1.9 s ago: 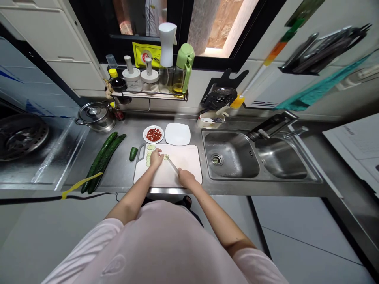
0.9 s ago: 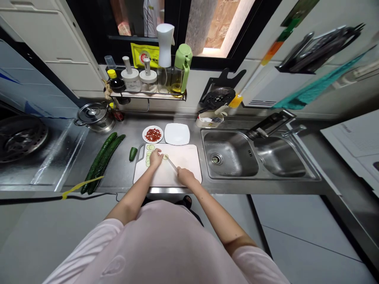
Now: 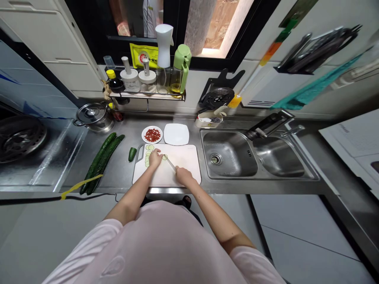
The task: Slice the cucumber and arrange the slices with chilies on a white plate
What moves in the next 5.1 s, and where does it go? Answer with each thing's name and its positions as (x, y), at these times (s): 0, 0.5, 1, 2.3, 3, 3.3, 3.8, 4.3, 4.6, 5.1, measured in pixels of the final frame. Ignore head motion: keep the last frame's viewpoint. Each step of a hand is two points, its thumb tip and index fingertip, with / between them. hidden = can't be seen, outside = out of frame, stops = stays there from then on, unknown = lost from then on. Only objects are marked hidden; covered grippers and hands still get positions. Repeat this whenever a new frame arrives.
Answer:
kitchen knife: (172, 166) (174, 167) (175, 170) (180, 163) stops
cucumber slice: (165, 157) (164, 157) (165, 157) (162, 162) (147, 167) stops
left hand: (161, 155)/(160, 152) (160, 155)/(161, 153) (163, 158)/(164, 154) (162, 161)/(160, 162) (145, 166)/(145, 168) (145, 166)/(144, 166) (145, 163)/(144, 161) (150, 150)/(149, 147) (151, 150)/(149, 146) (151, 150)/(151, 148)
right hand: (178, 173)/(176, 171) (181, 177)/(179, 175) (182, 181)/(181, 179) (184, 172)/(184, 172) stops

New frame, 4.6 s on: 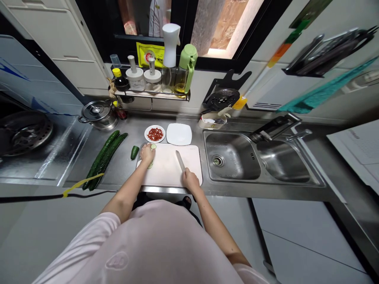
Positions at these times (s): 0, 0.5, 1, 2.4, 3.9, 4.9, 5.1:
kitchen knife: (181, 162) (181, 162) (181, 162) (176, 168) (175, 166) (175, 167) (177, 169)
cucumber slice: (153, 147) (155, 148) (168, 157) stops
left hand: (154, 149)/(151, 145) (154, 149)/(154, 147) (166, 157)/(166, 155) (165, 155)/(164, 154) stops

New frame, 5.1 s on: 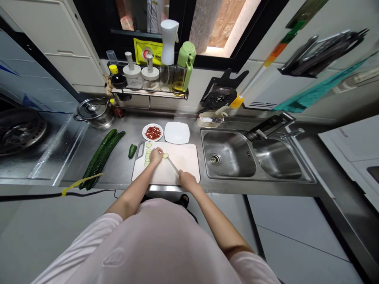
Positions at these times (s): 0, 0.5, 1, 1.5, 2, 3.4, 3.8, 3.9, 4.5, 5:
kitchen knife: (175, 167) (173, 165) (173, 164) (174, 168) (173, 165) (177, 167) (181, 162) stops
right hand: (182, 177)/(180, 176) (179, 173)/(177, 172) (179, 173)/(177, 171) (182, 179)/(180, 177) (179, 174)/(177, 173) (183, 177)/(183, 176) (185, 173)/(186, 170) (185, 172)/(185, 168) (183, 169)/(184, 170) (183, 170)/(183, 170)

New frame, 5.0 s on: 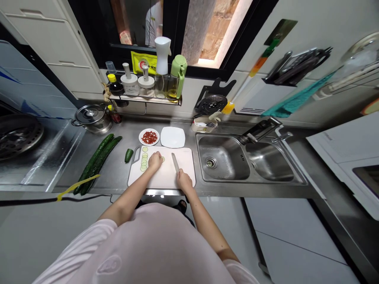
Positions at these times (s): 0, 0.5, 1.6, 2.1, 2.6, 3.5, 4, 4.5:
cucumber slice: (162, 159) (162, 163) (144, 171) (144, 171) (143, 171) (143, 171) hidden hidden
cucumber slice: (145, 149) (145, 149) (145, 149) (145, 149) (145, 149) (146, 149) (161, 160) (161, 158)
left hand: (161, 158)/(161, 157) (162, 163)/(160, 164) (143, 171)/(141, 172) (141, 171)/(140, 172) (141, 167)/(140, 167) (145, 150)/(144, 148) (161, 158)/(162, 158) (158, 155)/(160, 154)

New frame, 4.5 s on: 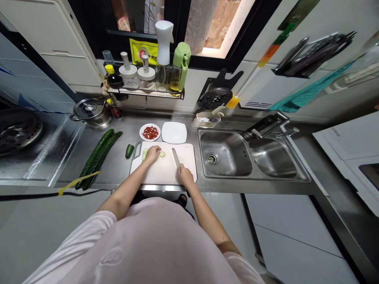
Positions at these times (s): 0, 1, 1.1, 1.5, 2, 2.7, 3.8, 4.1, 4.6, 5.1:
kitchen knife: (176, 159) (169, 165) stops
right hand: (180, 168)/(180, 168) (174, 174)/(175, 174) (174, 174)/(174, 174) (175, 175)/(175, 175) (174, 171)/(172, 170) (174, 171)/(172, 170) (174, 173)/(173, 171) (174, 171)/(172, 170) (176, 176)/(175, 175) (174, 172)/(173, 171)

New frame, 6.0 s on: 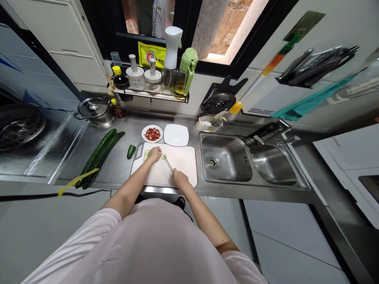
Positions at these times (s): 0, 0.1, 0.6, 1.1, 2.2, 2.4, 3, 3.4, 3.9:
cucumber slice: (163, 156) (163, 156) (163, 156) (164, 156) (165, 156) (165, 156) (156, 171) (146, 171) (146, 172)
left hand: (162, 154)/(161, 153) (162, 154)/(161, 153) (162, 154)/(161, 153) (161, 154)/(161, 153) (163, 156)/(164, 154) (163, 156)/(162, 155) (155, 171)/(152, 170) (144, 172)/(141, 172) (143, 171)/(141, 172)
right hand: (175, 176)/(174, 174) (176, 177)/(175, 176) (175, 175)/(173, 173) (177, 178)/(174, 176) (179, 178)/(180, 179) (178, 177)/(179, 179) (176, 178)/(177, 180) stops

